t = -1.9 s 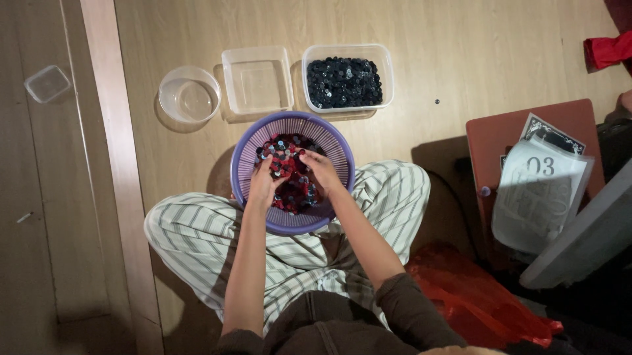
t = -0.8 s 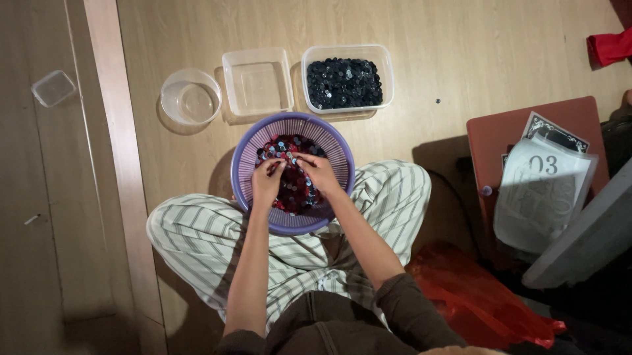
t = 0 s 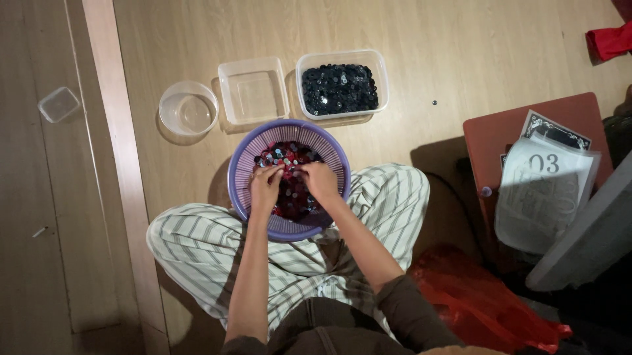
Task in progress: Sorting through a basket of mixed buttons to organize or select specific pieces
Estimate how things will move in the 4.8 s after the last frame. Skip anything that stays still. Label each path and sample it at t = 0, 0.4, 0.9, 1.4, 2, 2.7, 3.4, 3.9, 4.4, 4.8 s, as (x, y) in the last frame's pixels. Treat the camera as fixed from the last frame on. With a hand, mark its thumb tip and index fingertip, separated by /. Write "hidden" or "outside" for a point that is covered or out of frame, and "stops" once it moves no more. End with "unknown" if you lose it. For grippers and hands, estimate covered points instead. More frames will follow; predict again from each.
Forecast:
small dark button: (434, 103) (434, 103) (434, 103) (434, 103) (434, 103) (434, 103) (434, 103) (434, 103) (434, 103) (415, 107)
left hand: (282, 173)/(284, 166) (286, 172)/(287, 168) (316, 126)/(310, 103) (287, 193)/(290, 183) (284, 171)/(279, 168) (284, 167)/(280, 163) (316, 124)/(312, 108) (297, 177)/(292, 157) stops
right hand: (299, 173)/(296, 170) (322, 112)/(328, 101) (302, 165)/(302, 158) (305, 185)/(297, 174) (297, 185)/(297, 186) (297, 190)/(302, 183) (282, 190)/(288, 189) (338, 105)/(338, 92) (417, 97)/(430, 82) (403, 107)/(407, 107)

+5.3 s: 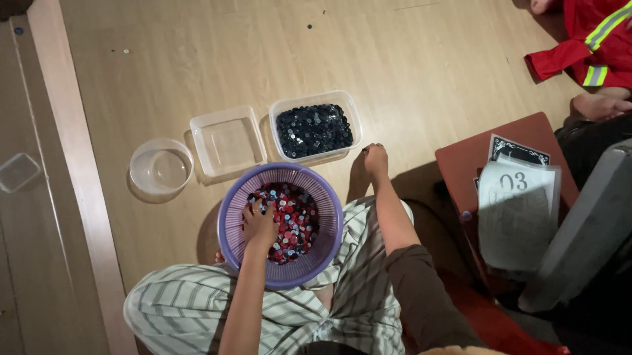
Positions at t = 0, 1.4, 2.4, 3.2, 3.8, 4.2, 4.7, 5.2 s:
left hand: (277, 224)/(273, 211) (281, 259)/(284, 236) (260, 222)/(265, 216) (269, 218)/(270, 214) (266, 214)/(267, 212) (268, 214)/(267, 210) (272, 211)/(270, 211) (280, 220)/(274, 214)
right hand: (365, 150)/(366, 150) (277, 228)/(282, 218) (277, 220)/(275, 208) (271, 219)/(272, 214) (283, 210)/(285, 207) (276, 233)/(279, 229) (286, 221)/(290, 209) (287, 218)/(292, 204)

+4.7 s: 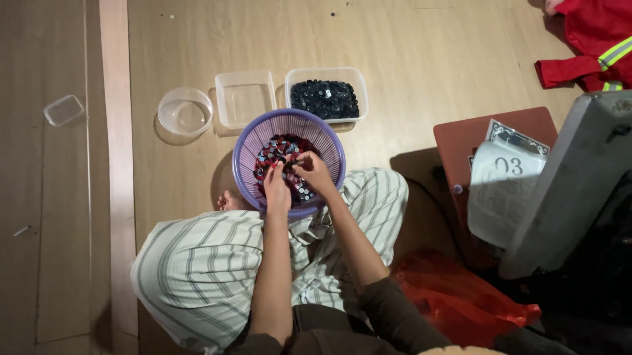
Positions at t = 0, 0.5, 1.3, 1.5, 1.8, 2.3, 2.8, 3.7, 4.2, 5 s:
purple plastic basket of mixed buttons: (288, 164) (288, 164) (288, 164) (288, 164) (288, 164) (283, 152) (282, 150) (272, 160) stops
left hand: (281, 159)/(280, 159) (288, 165)/(283, 161) (297, 147)/(293, 144) (287, 157)/(282, 163) (265, 149)/(265, 143) (239, 153)/(227, 140) (282, 177)/(281, 176) (283, 169)/(283, 177) (287, 167)/(278, 165) (279, 161)/(277, 159)
right hand: (293, 167)/(298, 158) (295, 162)/(300, 153) (307, 147)/(307, 140) (320, 124)/(320, 117) (318, 118)/(317, 105) (322, 135)/(314, 125) (323, 137)/(319, 123) (300, 180)/(297, 182) (293, 158)/(288, 154) (289, 154)/(289, 149)

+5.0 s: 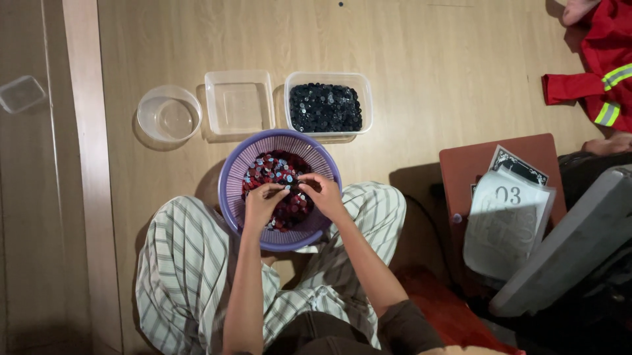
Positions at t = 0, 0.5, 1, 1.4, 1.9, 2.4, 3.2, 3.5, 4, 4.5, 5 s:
left hand: (288, 192)/(285, 187) (283, 194)/(278, 187) (283, 197)/(285, 193) (318, 135)/(318, 129) (280, 160)/(277, 155) (283, 224)/(285, 205) (276, 178)/(282, 173) (274, 182)/(283, 171) (286, 195)/(280, 171) (271, 182)/(280, 174) (257, 185)/(260, 168)
right hand: (299, 184)/(298, 176) (298, 185)/(296, 178) (326, 135)/(333, 121) (286, 192)/(282, 184) (282, 201)/(283, 189) (295, 209)/(293, 210) (295, 180)/(292, 173) (296, 183)/(293, 175) (297, 183)/(294, 170) (292, 186)/(290, 176) (290, 185)/(292, 181)

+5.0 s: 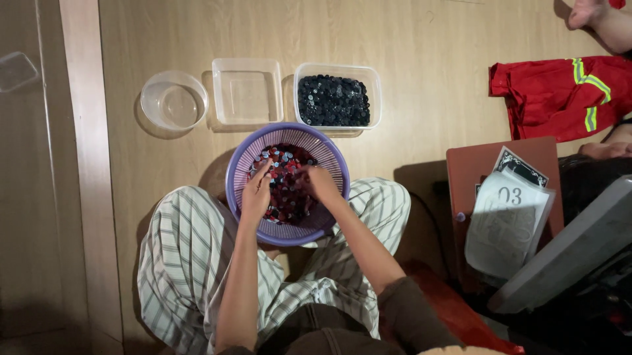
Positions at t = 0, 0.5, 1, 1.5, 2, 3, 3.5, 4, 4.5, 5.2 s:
left hand: (266, 178)/(269, 162) (265, 180)/(270, 164) (267, 179)/(272, 169) (276, 182)/(278, 171) (325, 128)/(325, 103) (280, 187)/(279, 185) (275, 189)/(274, 191) (280, 188)/(276, 183) (285, 192)/(281, 187) (284, 190)/(280, 181)
right hand: (297, 179)/(299, 175) (297, 180)/(295, 172) (287, 190)/(287, 192) (296, 182)/(291, 177) (295, 198)/(295, 198) (299, 209)/(300, 206) (297, 199)/(295, 196) (291, 186)/(288, 183) (293, 183)/(286, 176) (292, 185)/(291, 175)

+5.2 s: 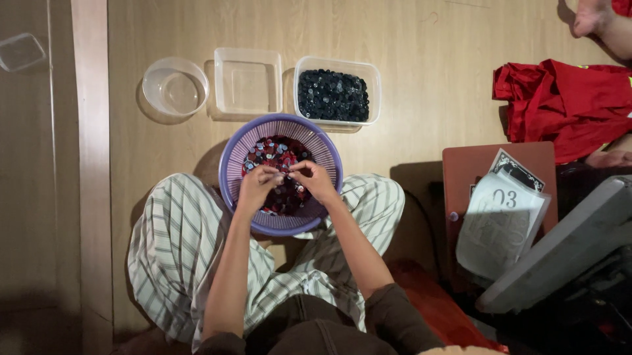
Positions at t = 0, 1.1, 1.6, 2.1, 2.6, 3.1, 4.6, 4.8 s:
left hand: (283, 178)/(279, 170) (284, 193)/(276, 183) (283, 163)/(287, 155) (276, 160)/(281, 156) (274, 161)/(274, 153) (268, 157)/(267, 152) (289, 174)/(285, 169) (290, 175)/(285, 170)
right hand: (290, 174)/(290, 165) (311, 165)/(310, 153) (308, 162)/(303, 153) (296, 142)/(292, 136) (280, 165)/(278, 156) (281, 158)/(280, 154) (298, 161)/(298, 158) (314, 131)/(315, 133)

